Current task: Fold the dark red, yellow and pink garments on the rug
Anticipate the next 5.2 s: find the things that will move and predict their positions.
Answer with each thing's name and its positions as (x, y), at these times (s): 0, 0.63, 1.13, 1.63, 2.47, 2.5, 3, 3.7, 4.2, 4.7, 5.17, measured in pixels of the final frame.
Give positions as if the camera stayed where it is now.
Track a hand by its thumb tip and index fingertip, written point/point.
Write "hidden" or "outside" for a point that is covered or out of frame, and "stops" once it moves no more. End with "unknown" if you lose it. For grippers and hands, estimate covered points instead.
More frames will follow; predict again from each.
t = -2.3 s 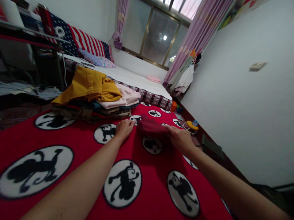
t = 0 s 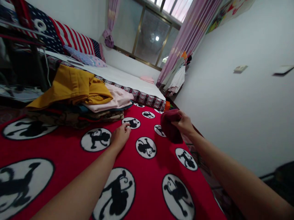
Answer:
dark red zip-neck top: (171, 125) (158, 117) (159, 117) (161, 118) stops
yellow long-sleeved top: (76, 87) (76, 87) (76, 87) (76, 87) (76, 87) (76, 87) (92, 89) (134, 134) (130, 149) (132, 150) (126, 149)
stack of clothes with pink garment: (103, 108) (103, 108) (103, 108) (103, 108) (103, 108) (103, 108) (103, 108) (103, 108) (103, 108) (103, 108) (92, 100)
left hand: (129, 128)/(130, 125) (130, 130)/(132, 129) (130, 130)/(133, 130) (133, 134)/(134, 133) (138, 172)/(141, 156) (136, 174)/(140, 159) (94, 86)/(72, 80) (160, 210)/(164, 192) (127, 146)/(127, 130) (131, 147)/(127, 129) (122, 109)/(121, 103)
right hand: (172, 121)/(174, 116) (157, 124)/(159, 116) (157, 123)/(156, 117) (150, 134)/(154, 129) (154, 144)/(152, 142) (154, 145)/(152, 142) (153, 145)/(151, 143) (184, 142)/(172, 136) (143, 144)/(149, 133) (144, 144)/(150, 136) (147, 144)/(149, 137)

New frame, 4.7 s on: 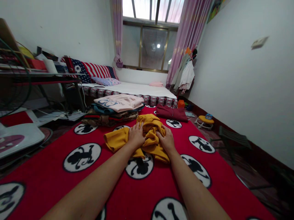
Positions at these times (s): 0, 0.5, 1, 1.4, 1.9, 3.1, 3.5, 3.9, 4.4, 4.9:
yellow long-sleeved top: (148, 137) (143, 135) (143, 136) (144, 135) (146, 138) (157, 149) (155, 142) (163, 138) (163, 147) (161, 148)
stack of clothes with pink garment: (116, 109) (119, 101) (118, 103) (116, 104) (113, 108) stops
left hand: (147, 136)/(142, 123) (136, 108)/(134, 104) (125, 103)/(122, 99) (121, 102)/(117, 95) (142, 124)/(140, 119) (159, 143)/(163, 137) (166, 164)/(167, 164) (163, 151)/(170, 149) (150, 139)/(149, 123) (130, 124)/(134, 121)
right hand: (157, 132)/(161, 126) (158, 131)/(161, 127) (159, 131)/(161, 127) (158, 131)/(160, 127) (159, 130)/(163, 126) (155, 127)/(161, 121) (153, 136)/(154, 119) (194, 118)/(191, 117) (190, 116)/(195, 111) (167, 136)/(168, 130)

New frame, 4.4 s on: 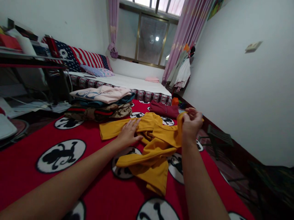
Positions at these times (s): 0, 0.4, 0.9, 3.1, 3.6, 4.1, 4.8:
yellow long-sleeved top: (154, 145) (152, 146) (151, 145) (157, 131) (134, 167) (134, 167) (134, 170)
left hand: (141, 136)/(141, 120) (121, 119)/(125, 117) (118, 111)/(123, 107) (135, 136)/(134, 137) (129, 116)/(129, 115) (116, 118)/(115, 116) (130, 122)/(126, 130)
right hand: (184, 115)/(189, 110) (159, 134)/(161, 127) (166, 124)/(166, 118) (192, 110)/(190, 114) (169, 122)/(170, 121) (178, 127)/(179, 125) (169, 126)/(171, 126)

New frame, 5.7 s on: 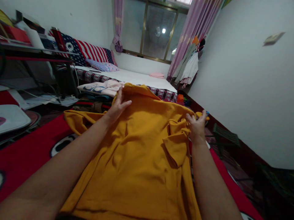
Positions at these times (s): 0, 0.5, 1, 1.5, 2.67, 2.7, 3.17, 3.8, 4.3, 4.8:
yellow long-sleeved top: (140, 153) (141, 156) (143, 157) (144, 159) (146, 154) (146, 154) (149, 149) (150, 148) (154, 142) (150, 158)
left hand: (131, 103)/(131, 94) (137, 129)/(137, 121) (138, 129)/(138, 121) (140, 131)/(140, 122) (140, 112)/(140, 105) (141, 112)/(140, 106) (141, 96)/(142, 90) (108, 144)/(115, 148) (107, 141)/(114, 144) unknown
right hand: (186, 115)/(196, 110) (171, 133)/(170, 128) (184, 127)/(192, 123) (184, 134)/(186, 131) (170, 124)/(176, 118) (171, 124)/(174, 119) (180, 110)/(181, 105) (201, 187)/(186, 178) (218, 176)/(202, 166) (219, 206)/(203, 190)

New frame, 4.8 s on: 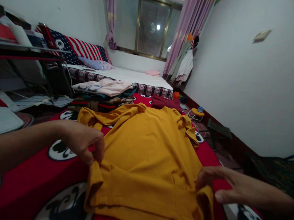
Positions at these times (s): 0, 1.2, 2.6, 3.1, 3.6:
yellow long-sleeved top: (147, 153) (147, 154) (140, 153) (139, 153) (143, 156)
right hand: (209, 189)/(196, 178) (156, 121)/(159, 115) (155, 122)/(157, 118) (169, 116)/(168, 116) (181, 117)/(180, 115)

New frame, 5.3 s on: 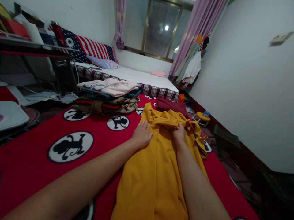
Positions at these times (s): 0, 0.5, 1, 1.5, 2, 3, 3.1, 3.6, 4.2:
yellow long-sleeved top: (158, 162) (159, 163) (165, 156) (162, 153) (161, 151) (162, 165) (161, 168) (160, 171) (162, 164)
left hand: (153, 133)/(149, 124) (152, 133)/(149, 124) (153, 133)/(149, 124) (153, 133)/(151, 122) (154, 134)/(154, 125) (147, 125)/(150, 119) (146, 125)/(149, 119) (145, 123)/(148, 118) (153, 134)/(151, 122)

